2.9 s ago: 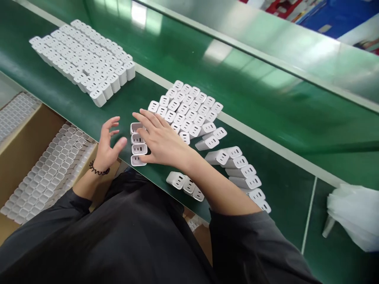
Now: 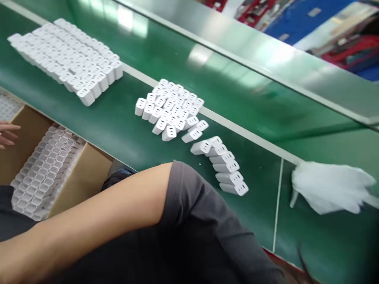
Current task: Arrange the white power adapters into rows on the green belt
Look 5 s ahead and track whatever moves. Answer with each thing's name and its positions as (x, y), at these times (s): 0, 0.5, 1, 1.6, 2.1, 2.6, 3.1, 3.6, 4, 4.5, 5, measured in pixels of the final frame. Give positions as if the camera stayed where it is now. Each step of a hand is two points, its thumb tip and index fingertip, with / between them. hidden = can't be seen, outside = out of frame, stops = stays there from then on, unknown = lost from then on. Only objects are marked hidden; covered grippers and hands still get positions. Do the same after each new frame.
set of three white adapter shells: (177, 175) (177, 175) (177, 175) (179, 163) (170, 164) (163, 164) (150, 158) (43, 202) (58, 203) (50, 205) hidden

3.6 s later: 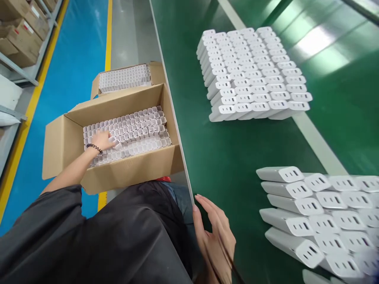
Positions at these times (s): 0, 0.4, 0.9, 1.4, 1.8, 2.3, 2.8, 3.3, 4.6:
left hand: (114, 144)/(111, 139) (113, 147)/(109, 146) (113, 145)/(107, 142) (115, 139)/(107, 137) (119, 149)/(118, 145) unknown
right hand: (194, 207)/(194, 196) (193, 209)/(192, 198) (192, 211)/(191, 200) (191, 210)/(191, 199) (192, 210)/(191, 198) (195, 206)/(191, 196) (274, 269)/(269, 250) outside outside

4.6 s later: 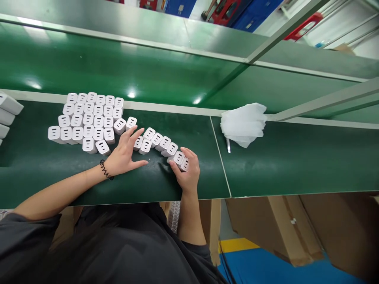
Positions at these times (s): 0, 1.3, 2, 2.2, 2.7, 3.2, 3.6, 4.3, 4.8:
white power adapter: (88, 145) (88, 145) (89, 145) (91, 149) (110, 153) (112, 155) (121, 150) stops
white power adapter: (102, 148) (102, 148) (102, 148) (106, 150) (120, 153) (122, 154) (131, 151) stops
white power adapter: (88, 132) (88, 132) hidden hidden hidden hidden hidden hidden (98, 154)
white power adapter: (98, 135) (98, 135) (105, 136) (107, 136) (112, 137) (112, 137) (110, 140) (108, 138) (110, 151)
white power adapter: (137, 143) hidden (148, 133) stops
curved row of white power adapters: (166, 145) (164, 142) (180, 141) stops
left hand: (146, 160)/(145, 129) (151, 144)/(157, 127) (94, 156)/(95, 137) (88, 160)/(93, 143) (110, 157)/(110, 144) (103, 146)/(115, 138) (108, 150)/(114, 137) (110, 153)/(116, 139) (113, 161)/(114, 140)
right hand: (171, 160)/(180, 149) (157, 144)/(153, 133) (111, 158)/(105, 145) (108, 158)/(102, 147) (113, 161)/(110, 147) (114, 161)/(108, 155) (123, 155)/(118, 149) (123, 152)/(116, 146) (125, 161)/(117, 139)

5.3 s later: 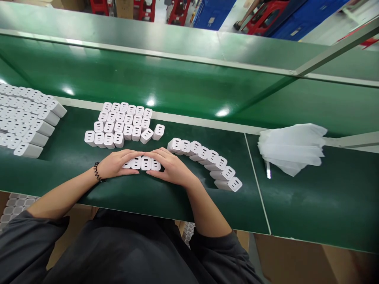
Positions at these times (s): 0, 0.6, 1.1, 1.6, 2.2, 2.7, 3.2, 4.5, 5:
white power adapter: (156, 164) (155, 164) (156, 163) (156, 164) (155, 164) (156, 164) (156, 165) (154, 163) (146, 160)
white power adapter: (118, 140) (118, 139) (116, 147) (117, 157) (119, 160) stops
white power adapter: (109, 140) hidden hidden (106, 155) (107, 160) hidden hidden (110, 157) (109, 160)
left hand: (138, 171)/(143, 153) (117, 145)/(123, 139) (112, 151)/(119, 147) (111, 164)/(121, 150) (117, 169)/(126, 152) (124, 172)/(126, 155) (128, 170)/(131, 155) (117, 154)/(132, 143) (119, 148)/(134, 147)
right hand: (148, 171)/(142, 155) (146, 170)/(142, 154) (147, 171)/(144, 155) (147, 172)/(143, 155) (147, 172)/(142, 155) (146, 171)/(143, 155) (145, 171)/(144, 156) (144, 173)/(142, 155) (142, 176)/(137, 158)

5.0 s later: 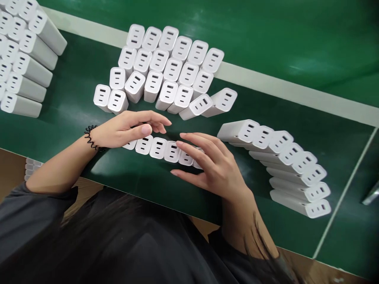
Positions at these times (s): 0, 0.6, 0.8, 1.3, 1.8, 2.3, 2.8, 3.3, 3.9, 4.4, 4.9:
white power adapter: (158, 148) (158, 148) (158, 148) (158, 148) (158, 148) (158, 147) (169, 151) stops
white power adapter: (172, 151) (168, 163) (158, 175) (155, 180) (155, 180) (155, 180) (155, 180) (155, 180) (118, 166) (121, 140) (126, 139)
white power adapter: (143, 144) (143, 144) (143, 144) (143, 144) (143, 144) (144, 142) (154, 147) stops
white power adapter: (130, 144) (130, 144) (130, 144) (130, 144) (130, 140) (130, 139) (140, 145) stops
left hand: (153, 129)/(171, 124) (153, 123)/(171, 128) (149, 122)/(170, 128) (136, 163)/(160, 126) (137, 160)/(158, 126) (138, 155)/(157, 129) (149, 158)/(166, 136) (149, 186)/(167, 150) (121, 182)/(121, 156) (127, 157)/(131, 130) (142, 157)/(141, 134)
right hand: (173, 168)/(174, 145) (167, 182)/(165, 169) (161, 199)/(158, 183) (172, 175)/(170, 155) (182, 166)/(184, 138) (184, 163)/(186, 143) (178, 164)/(181, 144) (179, 174)/(183, 144) (180, 173)/(184, 141) (178, 170)/(181, 140) (178, 165)/(180, 141)

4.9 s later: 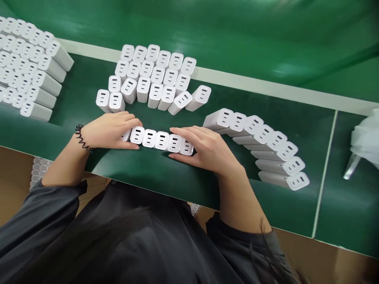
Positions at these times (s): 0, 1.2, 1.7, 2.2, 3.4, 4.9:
white power adapter: (174, 144) (188, 139) (190, 138) hidden (274, 161) (300, 143)
white power adapter: (187, 147) (198, 144) (201, 144) hidden (291, 179) (314, 162)
white power adapter: (162, 140) (176, 136) (176, 136) (170, 136) (252, 149) (280, 138)
white power adapter: (149, 138) (164, 136) (163, 135) (157, 133) (233, 143) (262, 134)
white power adapter: (137, 135) (151, 134) (150, 134) (146, 130) hidden (241, 131)
curved row of white power adapters: (267, 139) (267, 139) (267, 139) (267, 139) (281, 128) (310, 117)
white power adapter: (180, 103) (180, 103) (180, 103) (180, 103) (180, 103) (166, 135)
white power adapter: (199, 97) (199, 97) (199, 97) (199, 97) (199, 97) (181, 137)
left hand: (140, 147)/(138, 130) (139, 146)/(153, 125) (136, 146)/(144, 120) (147, 139)/(151, 121) (236, 155)/(262, 110) (170, 142)/(170, 126)
right hand: (170, 152)/(170, 131) (178, 146)/(177, 127) (180, 147)/(179, 124) (166, 145)/(165, 124) (250, 160)/(295, 139) (177, 145)/(173, 126)

